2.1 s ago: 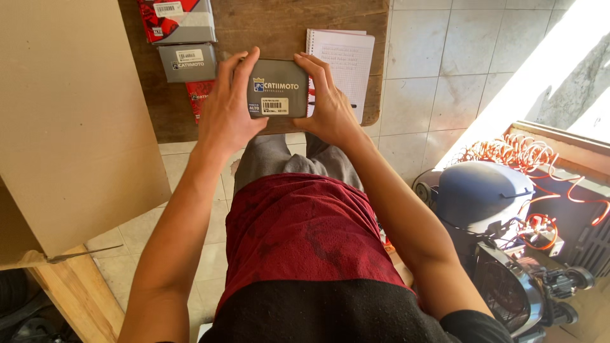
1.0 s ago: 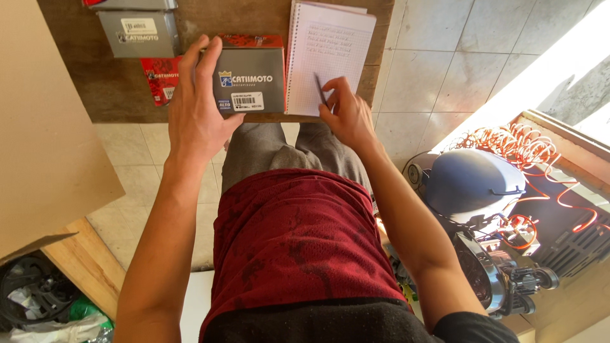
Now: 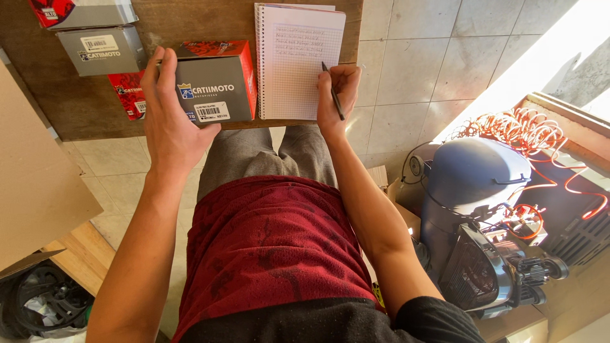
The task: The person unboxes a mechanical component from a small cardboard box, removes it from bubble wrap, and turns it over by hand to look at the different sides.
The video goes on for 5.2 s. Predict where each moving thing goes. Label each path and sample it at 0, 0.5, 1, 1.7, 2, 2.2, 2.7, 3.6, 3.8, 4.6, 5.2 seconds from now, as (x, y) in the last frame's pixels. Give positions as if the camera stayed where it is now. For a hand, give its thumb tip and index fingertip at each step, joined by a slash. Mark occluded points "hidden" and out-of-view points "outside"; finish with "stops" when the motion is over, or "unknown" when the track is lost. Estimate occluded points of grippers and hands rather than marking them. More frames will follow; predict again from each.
small red and grey cardboard box: (212, 84) (212, 84) (212, 84) (212, 85) (211, 85) (210, 85) (206, 91) (227, 80) (220, 92) (226, 101) (202, 92)
black pen: (333, 91) (332, 86) (329, 88) (328, 89) (328, 91) (316, 99) (224, 112) (224, 112) (224, 112) (281, 92) (276, 82)
left hand: (215, 118)/(169, 54) (215, 118)/(170, 54) (216, 115)/(170, 56) (213, 117)/(170, 55) (213, 117)/(169, 55) (215, 119)/(166, 54) (201, 124)/(159, 55) (243, 124)/(271, 118) (258, 137)/(266, 113) (234, 146)/(226, 62) (244, 120)/(170, 74)
right hand: (326, 75)/(332, 74) (326, 71)/(328, 75) (324, 73)/(326, 77) (323, 73)/(326, 77) (324, 72)/(326, 77) (318, 79)/(320, 72) (300, 83)/(283, 45) (273, 75)/(283, 64) (257, 91)/(261, 49) (300, 74)/(314, 74) (297, 81)/(308, 78)

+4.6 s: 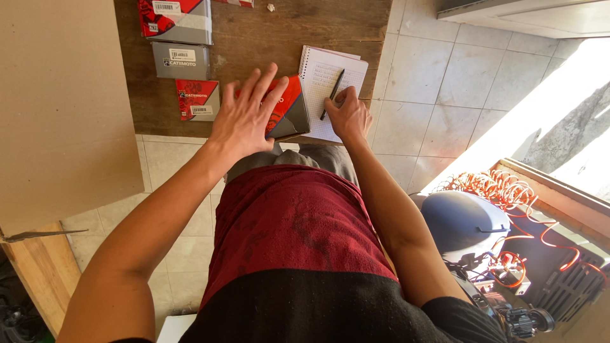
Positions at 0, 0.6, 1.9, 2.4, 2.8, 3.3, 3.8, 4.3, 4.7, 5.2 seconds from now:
small red and grey cardboard box: (274, 108) (259, 95) (266, 95) (269, 95) (271, 101) (263, 98) (262, 97) (260, 102) (263, 101) (258, 107)
black pen: (332, 94) (326, 90) (307, 86) (305, 73) stops
spiral notebook: (330, 93) (327, 93) (352, 100) stops
left hand: (270, 148)/(284, 77) (285, 125)/(243, 77) (287, 122)/(268, 61) (286, 124)/(285, 59) (270, 132)/(300, 81) (228, 53)/(222, 65) (265, 124)/(256, 73) (217, 125)/(201, 83) (245, 120)/(232, 95) (244, 119)/(239, 67)
right hand: (329, 100)/(339, 102) (325, 105)/(334, 105) (308, 95)/(313, 107) (292, 114)/(302, 95) (293, 119)/(302, 89) (296, 120)/(303, 98) (279, 122)/(286, 85) (314, 118)/(319, 91) (298, 120)/(303, 95) (273, 117)/(270, 81)

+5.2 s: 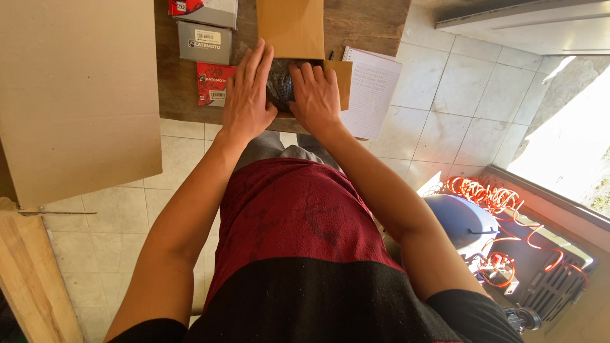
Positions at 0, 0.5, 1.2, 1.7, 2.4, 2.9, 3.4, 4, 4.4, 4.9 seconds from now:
small red and grey cardboard box: (291, 86) (289, 86) (289, 87) (295, 85) (300, 71) stops
bubble wrap bag: (283, 86) (281, 81) (278, 82) (297, 76) (326, 67) (311, 81) (301, 105) (288, 118) (287, 116) (285, 111)
black metal brake caliper: (283, 88) (281, 83) (278, 84) (303, 82) (326, 88) (297, 91) (286, 104) (285, 114) (281, 122) (282, 112)
left hand: (265, 103)/(269, 48) (259, 100)/(269, 47) (283, 99)/(268, 49) (284, 100)/(271, 57) (290, 69)/(326, 80) (260, 52)/(319, 53) (275, 49)/(331, 57) (285, 52)/(337, 66) (285, 59)/(336, 76) (267, 45)/(322, 60)
right hand: (293, 104)/(294, 66) (274, 105)/(294, 74) (279, 99)/(285, 74) (308, 93)/(313, 67) (343, 88)/(361, 65) (336, 118)/(356, 122) (325, 154)/(337, 137) (312, 121)/(294, 128) (320, 160)/(321, 156) (328, 132)/(316, 129)

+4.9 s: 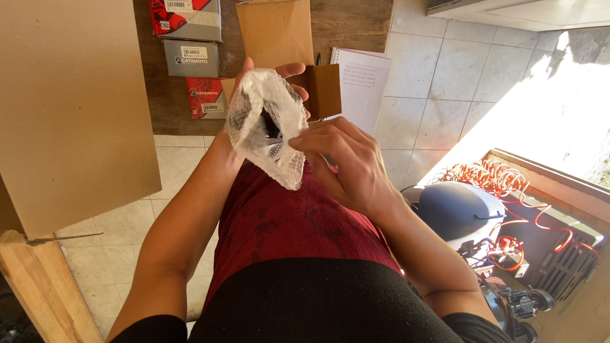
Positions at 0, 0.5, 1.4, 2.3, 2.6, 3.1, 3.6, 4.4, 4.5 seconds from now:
bubble wrap bag: (269, 126) (288, 121) (312, 118) (275, 103) (236, 103) (205, 112) (243, 119) (186, 125) (187, 119)
black metal brake caliper: (269, 124) (286, 118) (302, 111) (317, 111) (324, 111) (319, 106) (317, 110) (313, 103) (308, 103)
left hand: (248, 60)/(305, 69) (262, 71)/(283, 80) (262, 73)/(272, 90) (209, 67)/(216, 90) (207, 77)/(214, 86) (185, 105)/(194, 105) (186, 137)/(193, 128) (202, 146)/(192, 149) (202, 135)/(193, 137)
right hand: (311, 145)/(297, 144) (285, 140)/(309, 137) (309, 140)/(313, 108) (335, 128)/(345, 121) (345, 126)/(340, 122) (342, 116)/(336, 115) (338, 121)/(334, 117) (332, 113)/(332, 111) (327, 113)/(328, 111)

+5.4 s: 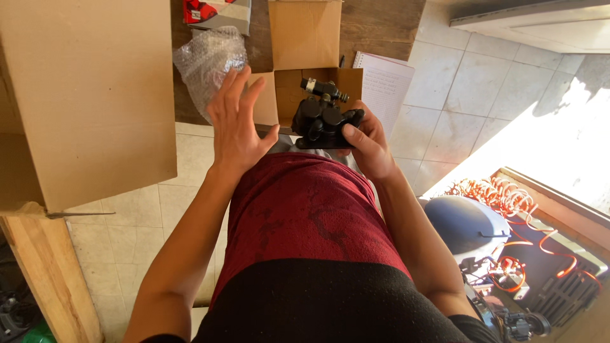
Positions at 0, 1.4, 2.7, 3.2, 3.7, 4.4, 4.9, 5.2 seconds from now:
black metal brake caliper: (323, 118) (324, 118) (311, 140) (310, 132) (310, 143) (299, 140) (297, 165) (313, 187)
left hand: (276, 124)/(263, 80) (311, 114)/(311, 71) (317, 137)/(332, 89) (307, 115)/(314, 82) (309, 128)/(329, 98) (287, 119)/(311, 93) (291, 147)/(314, 125) (308, 177)/(327, 149)
right hand: (344, 127)/(347, 127) (337, 138)/(350, 111) (329, 149)/(334, 114) (319, 150)/(337, 119) (352, 122)/(354, 119) (423, 130)/(403, 150) (431, 172)/(417, 187) (413, 176)/(406, 191)

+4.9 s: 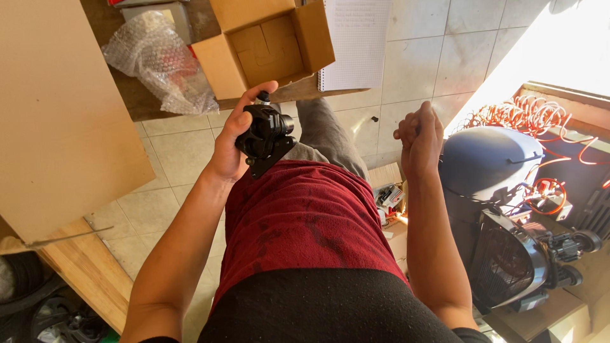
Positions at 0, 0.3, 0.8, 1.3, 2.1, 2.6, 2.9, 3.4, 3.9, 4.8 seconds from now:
black metal brake caliper: (265, 134) (291, 154) (377, 191) (369, 172) (363, 169) (368, 174) (391, 192) (388, 176) (388, 138) (345, 122)
small black plastic spacer: (375, 119) (375, 119) (375, 119) (375, 119) (371, 115) (365, 146) (412, 169) (403, 167) (408, 130) hidden
left hand: (249, 115)/(275, 83) (279, 145)/(298, 107) (372, 187)/(372, 155) (368, 165)/(362, 157) (363, 162)/(354, 161) (368, 170)/(355, 152) (391, 192)/(380, 163) (386, 182)/(370, 145) (382, 138)/(364, 103) (327, 104)/(342, 82)
right hand: (429, 104)/(416, 126) (410, 114)/(405, 133) (431, 145)/(437, 157) (388, 130)/(386, 133) (366, 115)/(369, 118) (363, 144)/(362, 142) (410, 164)/(407, 157) (395, 169)/(396, 156) (407, 130)/(394, 121) (358, 107)/(351, 102)

